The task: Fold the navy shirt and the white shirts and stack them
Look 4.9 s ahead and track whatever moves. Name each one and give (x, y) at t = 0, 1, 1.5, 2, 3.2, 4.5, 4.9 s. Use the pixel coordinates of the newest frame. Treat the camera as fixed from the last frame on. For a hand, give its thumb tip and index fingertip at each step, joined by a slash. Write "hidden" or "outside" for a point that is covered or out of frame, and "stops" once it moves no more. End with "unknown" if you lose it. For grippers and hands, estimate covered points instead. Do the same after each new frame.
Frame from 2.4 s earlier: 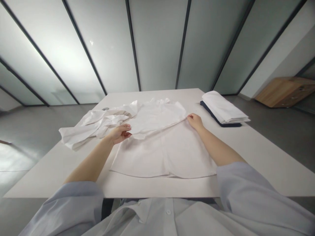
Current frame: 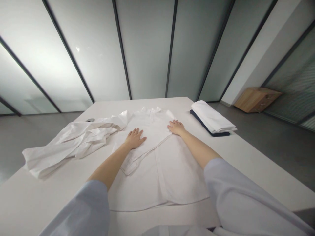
left hand: (145, 137)/(142, 130) (145, 141)/(142, 134) (140, 135)/(140, 134) (139, 137)/(139, 135) (122, 114)/(117, 109) (153, 139)/(154, 136) (154, 139)/(154, 134)
right hand: (169, 126)/(170, 122) (164, 123)/(167, 119) (160, 137)/(161, 132) (160, 138)/(161, 132) (161, 138)/(161, 132) (138, 124)/(136, 124) (171, 118)/(172, 112)

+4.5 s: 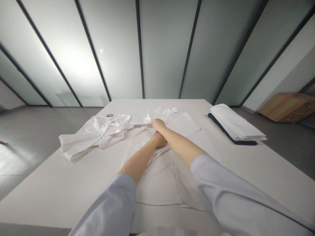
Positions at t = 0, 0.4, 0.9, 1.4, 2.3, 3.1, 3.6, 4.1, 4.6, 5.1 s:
white button-up shirt: (166, 149) (170, 147) (170, 146) (172, 146) (170, 147) (167, 146) (167, 147) (168, 146) (169, 148) (169, 157)
left hand: (167, 139)/(168, 136) (169, 139)/(168, 134) (168, 139)/(168, 134) (162, 134)/(164, 128) (141, 127)/(143, 125) (143, 123)/(143, 119) (148, 127)/(143, 124) (154, 131)/(150, 128) (155, 133)/(150, 129) (157, 129)/(153, 123)
right hand: (154, 123)/(151, 122) (188, 120)/(189, 114) (184, 132)/(181, 128) (212, 124)/(214, 122) (212, 170)/(204, 163) (180, 133)/(180, 131) (182, 135)/(182, 134) (183, 136)/(183, 131) (183, 135)/(184, 132) (176, 131)/(178, 126)

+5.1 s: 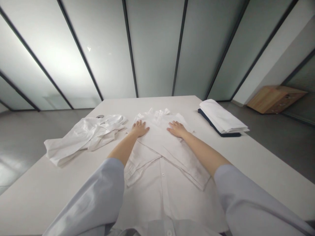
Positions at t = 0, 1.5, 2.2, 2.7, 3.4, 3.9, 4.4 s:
left hand: (149, 128)/(144, 122) (149, 122)/(146, 123) (147, 118)/(148, 117) (144, 112)/(146, 113) (147, 118)/(144, 112) (150, 123)/(144, 118) (159, 137)/(152, 134)
right hand: (168, 128)/(169, 123) (170, 123)/(169, 120) (172, 115)/(171, 115) (173, 112)/(170, 115) (170, 116)/(172, 113) (168, 120)/(170, 118) (163, 135)/(169, 131)

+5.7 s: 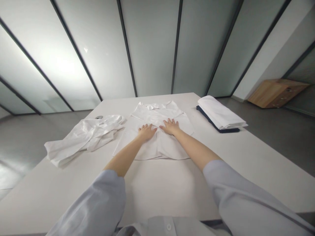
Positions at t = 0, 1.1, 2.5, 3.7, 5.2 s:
left hand: (156, 129)/(151, 125) (153, 134)/(152, 132) (162, 143)/(160, 142) (163, 141)/(161, 143) (146, 146)/(152, 141)
right hand: (160, 126)/(164, 121) (165, 133)/(166, 129) (163, 134)/(164, 137) (168, 133)/(169, 138) (180, 142)/(173, 140)

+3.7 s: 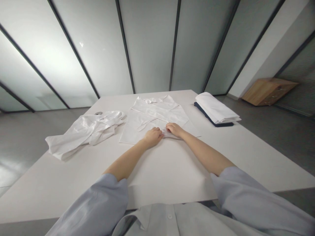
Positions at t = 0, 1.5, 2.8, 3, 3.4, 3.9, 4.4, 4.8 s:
white button-up shirt: (157, 118) (158, 116) (160, 123) (161, 123) (159, 130) (159, 122) (157, 125) (159, 122)
left hand: (163, 135)/(161, 137) (146, 140)/(152, 136) (115, 116)/(118, 115) (123, 112)/(123, 112) (130, 123)/(129, 124) (129, 106)/(127, 107) (133, 115)/(127, 109) (159, 124)/(154, 121)
right hand: (167, 128)/(168, 132) (179, 136)/(172, 134) (208, 109)/(204, 108) (199, 107)/(197, 105) (187, 120)/(186, 121) (185, 104)/(184, 104) (178, 110)/(182, 105) (159, 122)/(160, 121)

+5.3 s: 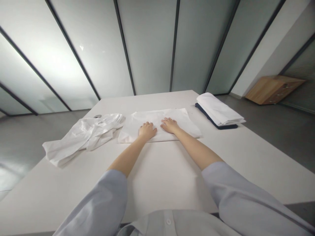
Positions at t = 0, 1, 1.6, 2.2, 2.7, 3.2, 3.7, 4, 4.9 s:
white button-up shirt: (158, 125) (158, 119) (157, 119) (157, 119) (158, 119) (158, 120) (157, 123) (158, 126) (158, 131)
left hand: (157, 128)/(153, 126) (156, 126)/(157, 121) (154, 127)/(148, 123) (137, 127)/(131, 124) (138, 130)/(138, 128) (139, 131)/(140, 129) (158, 140)/(158, 139) (156, 136)/(158, 131) (138, 127)/(134, 128)
right hand: (161, 125)/(161, 121) (160, 123)/(156, 120) (160, 126)/(164, 122) (180, 123)/(183, 119) (185, 122)/(187, 118) (165, 135)/(163, 131) (174, 125)/(174, 120) (173, 125)/(174, 121) (175, 125)/(176, 124)

